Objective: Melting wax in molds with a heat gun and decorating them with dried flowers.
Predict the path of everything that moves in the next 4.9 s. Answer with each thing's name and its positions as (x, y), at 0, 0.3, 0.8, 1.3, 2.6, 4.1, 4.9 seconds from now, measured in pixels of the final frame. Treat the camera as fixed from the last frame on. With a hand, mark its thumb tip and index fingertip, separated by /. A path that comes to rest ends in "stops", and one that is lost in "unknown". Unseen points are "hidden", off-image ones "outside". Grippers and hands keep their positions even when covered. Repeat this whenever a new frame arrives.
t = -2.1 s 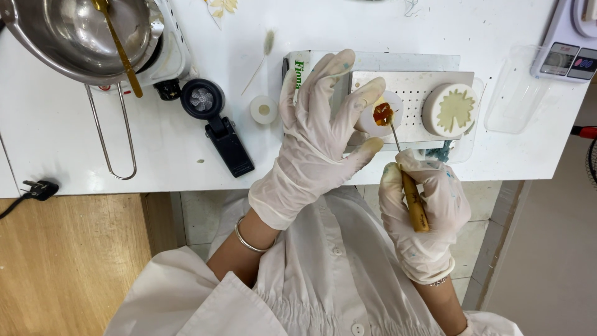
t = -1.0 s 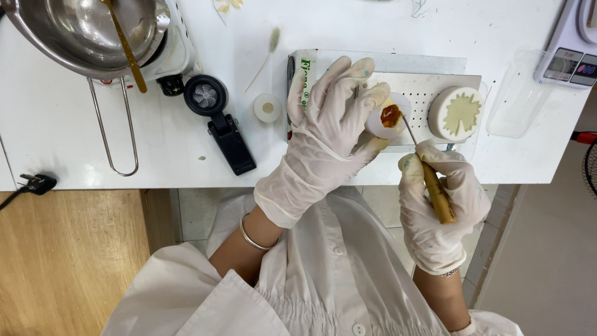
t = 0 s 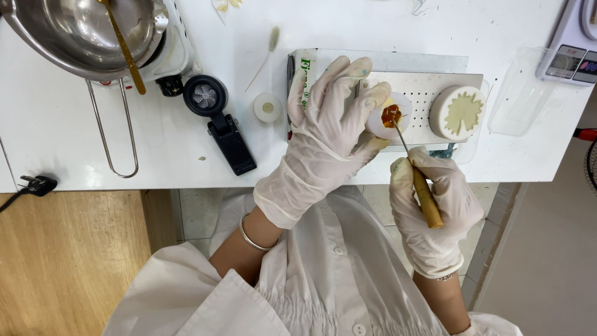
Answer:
wooden-handled needle tool: (417, 175) (419, 180) (412, 181) (405, 173) (407, 178) (431, 181) (418, 187)
right hand: (405, 159)/(416, 160) (409, 162)/(419, 162) (399, 165)/(405, 164) (393, 155)/(398, 150) (395, 157)/(402, 154) (418, 173)/(428, 168) (405, 193)/(404, 175)

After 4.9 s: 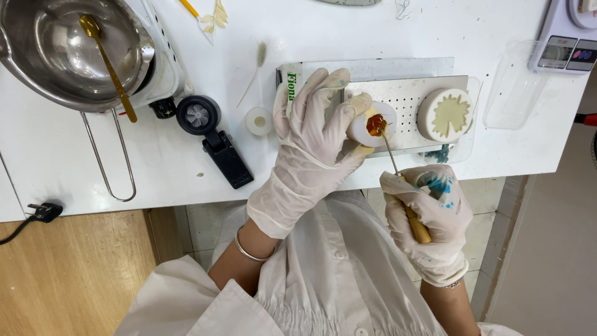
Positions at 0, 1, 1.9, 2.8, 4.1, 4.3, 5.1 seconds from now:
right hand: (393, 197)/(389, 180) (395, 209)/(387, 192) (397, 178)/(399, 172) (395, 178)/(403, 170) (405, 167)/(403, 168) (404, 167)/(404, 165) (391, 175)/(395, 167)

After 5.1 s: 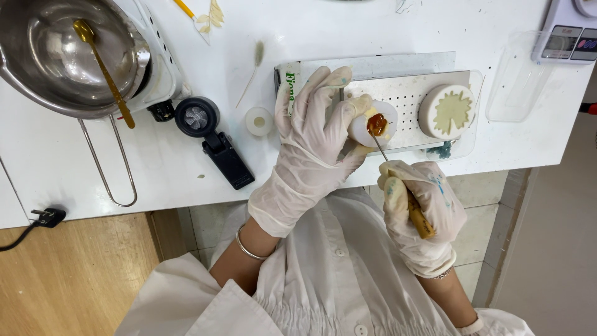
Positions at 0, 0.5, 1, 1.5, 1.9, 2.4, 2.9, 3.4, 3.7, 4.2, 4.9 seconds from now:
wooden-handled needle tool: (401, 186) (425, 179) (441, 178) (455, 145) (434, 156) (447, 158) (450, 180) (398, 198) (401, 237) (475, 242) outside
left hand: (366, 148)/(366, 102) (365, 143)/(365, 104) (370, 146)/(365, 103) (374, 159)/(366, 93) (373, 159)/(366, 93) (371, 159)/(354, 88) (372, 168)/(357, 101) (360, 173)/(343, 121) (402, 213)/(412, 204) (468, 186)/(479, 178) outside
right hand: (390, 174)/(394, 166) (438, 166)/(424, 165) (461, 169)/(447, 168) (483, 133)/(450, 146) (460, 145)/(436, 149) (473, 153)/(452, 152) (454, 170)/(459, 180) (392, 201)/(401, 192) (387, 234)/(394, 223) (448, 240)/(470, 236) outside

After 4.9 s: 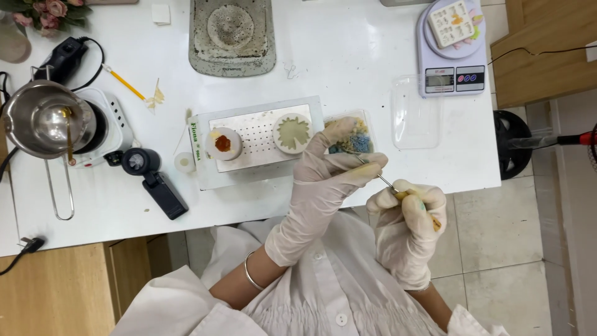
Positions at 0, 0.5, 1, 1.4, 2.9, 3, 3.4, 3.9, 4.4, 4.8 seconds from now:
wooden-handled needle tool: (398, 194) (412, 83) outside outside stops
long gold spoon: (69, 135) (69, 135) (69, 135) (69, 135) (69, 135) (69, 135) (62, 132) (54, 129) (103, 105) (164, 99)
white folded tissue: (161, 14) (161, 14) (161, 14) (161, 14) hidden hidden outside (1, 220) (13, 195) outside
left hand: (370, 170)/(353, 126) (284, 163)/(275, 148) (247, 252)/(232, 245) (202, 217)/(171, 205) (213, 29)/(211, 24) (212, 39)/(213, 36) outside (17, 220)/(43, 213) (35, 202)/(50, 212) (16, 184)/(39, 183)
right hand: (415, 201)/(410, 193) (429, 76)/(426, 69) outside outside unknown

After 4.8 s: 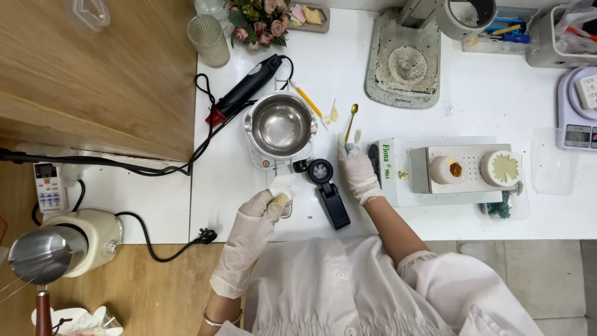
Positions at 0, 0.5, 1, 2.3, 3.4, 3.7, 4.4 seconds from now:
steel melting pot with wire handle: (281, 125) (281, 125) (279, 128) (297, 124) (274, 123) stops
white folded tissue: (282, 189) (310, 186) hidden (297, 142) (327, 144) (310, 156) (308, 164)
left hand: (285, 199)/(291, 199) (304, 202)/(302, 197) (293, 168)/(304, 184) (302, 179)/(304, 187) (271, 181)/(278, 178) (258, 156)/(264, 139) (308, 170)/(308, 161)
right hand: (345, 155)/(341, 135) (317, 189)/(306, 174) (281, 127)/(279, 116) (292, 140)/(292, 132) (342, 142)/(336, 134) (332, 155)/(326, 146) (324, 157)/(316, 149)

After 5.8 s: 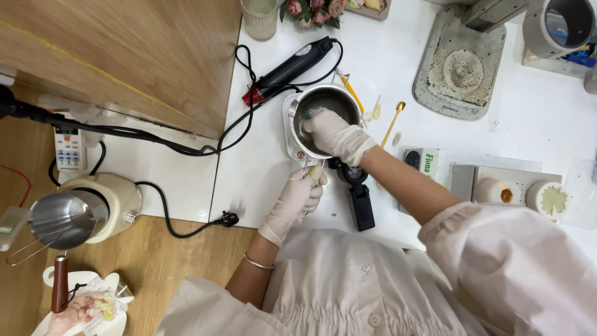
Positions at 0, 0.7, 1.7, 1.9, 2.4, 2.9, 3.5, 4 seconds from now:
steel melting pot with wire handle: (326, 121) (327, 123) (330, 134) (332, 138) (328, 130) (325, 132) (326, 133) (308, 131)
white folded tissue: (306, 128) (322, 142) hidden hidden (326, 157) (368, 157) (361, 133) (358, 142)
left hand: (318, 172)/(321, 185) (314, 183)/(317, 189) (312, 186)/(310, 188) (311, 190)/(310, 187) (310, 187)/(313, 189) (314, 184)/(315, 196) (316, 186)/(317, 196) (305, 183)/(306, 195)
right hand: (315, 135)/(311, 131) (327, 145)/(320, 146) (337, 148)/(331, 141) (333, 157)/(331, 151) (324, 158)/(322, 153) (372, 157)/(361, 136) (361, 144)/(360, 133) (358, 149)/(349, 142)

